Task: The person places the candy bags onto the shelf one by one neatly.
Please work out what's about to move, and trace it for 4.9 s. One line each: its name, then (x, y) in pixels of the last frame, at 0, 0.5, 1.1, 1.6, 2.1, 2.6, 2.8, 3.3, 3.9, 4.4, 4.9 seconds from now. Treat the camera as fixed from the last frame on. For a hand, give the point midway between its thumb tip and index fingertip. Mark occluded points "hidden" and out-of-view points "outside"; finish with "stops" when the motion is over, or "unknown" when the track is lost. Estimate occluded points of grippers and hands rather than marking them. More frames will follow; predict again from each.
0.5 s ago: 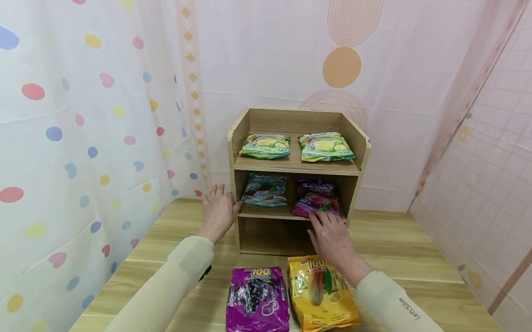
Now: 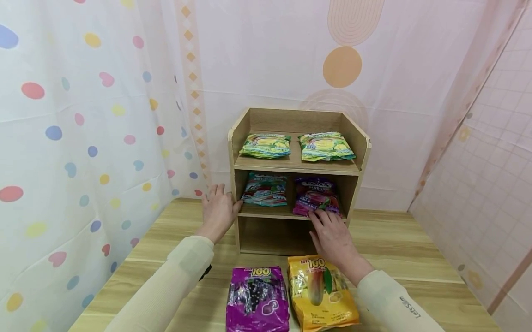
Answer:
right hand: (297, 221) (297, 221) (296, 222) (295, 220) (294, 222) (294, 221) (294, 222) (295, 228) (301, 244) (311, 256) (318, 274)

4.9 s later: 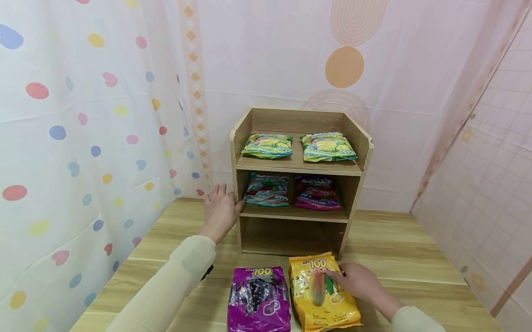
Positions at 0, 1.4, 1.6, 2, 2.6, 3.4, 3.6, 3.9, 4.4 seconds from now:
yellow mango candy bag: (323, 291) (322, 289) (321, 284) (316, 270) (317, 259) (317, 258) (317, 256) (317, 252) (316, 245)
right hand: (320, 274) (322, 276) (319, 269) (317, 255) (322, 251) (301, 277) (304, 274) (307, 269) (305, 257)

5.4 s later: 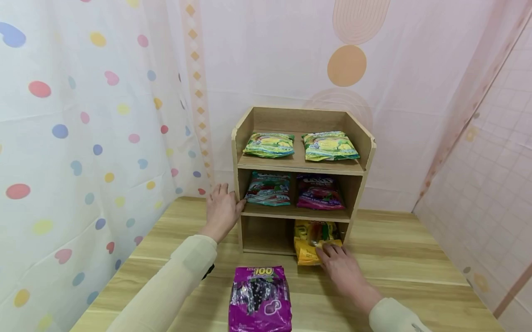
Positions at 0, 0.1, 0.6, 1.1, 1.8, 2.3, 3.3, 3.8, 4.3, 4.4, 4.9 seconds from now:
right hand: (306, 254) (304, 257) (302, 267) (300, 260) (301, 264) (301, 264) (325, 235) (344, 214) (339, 194) stops

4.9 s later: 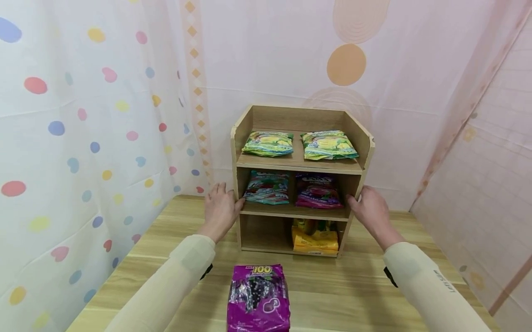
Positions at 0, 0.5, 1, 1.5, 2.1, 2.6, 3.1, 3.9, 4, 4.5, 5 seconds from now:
large purple grape candy bag: (258, 298) (258, 298) (258, 298) (259, 298) (256, 286) (255, 287) (256, 287) (258, 277) (259, 270) (263, 241) (263, 244)
left hand: (227, 199) (225, 207) (234, 248) (237, 267) (235, 254) (228, 273) (233, 270) (236, 256) (236, 251) (234, 232) (240, 238)

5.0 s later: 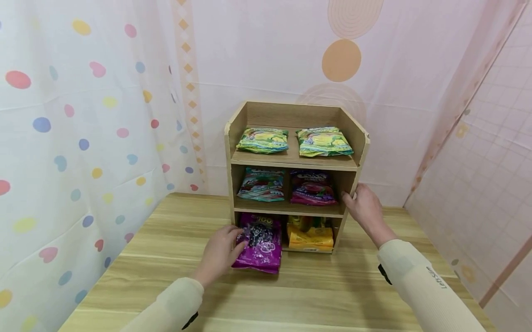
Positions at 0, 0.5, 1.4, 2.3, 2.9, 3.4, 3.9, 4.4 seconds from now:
large purple grape candy bag: (258, 242) (258, 241) (262, 230) (261, 230) (261, 229) (262, 227) (262, 227) hidden
left hand: (235, 236) (248, 258) (249, 240) (252, 255) stops

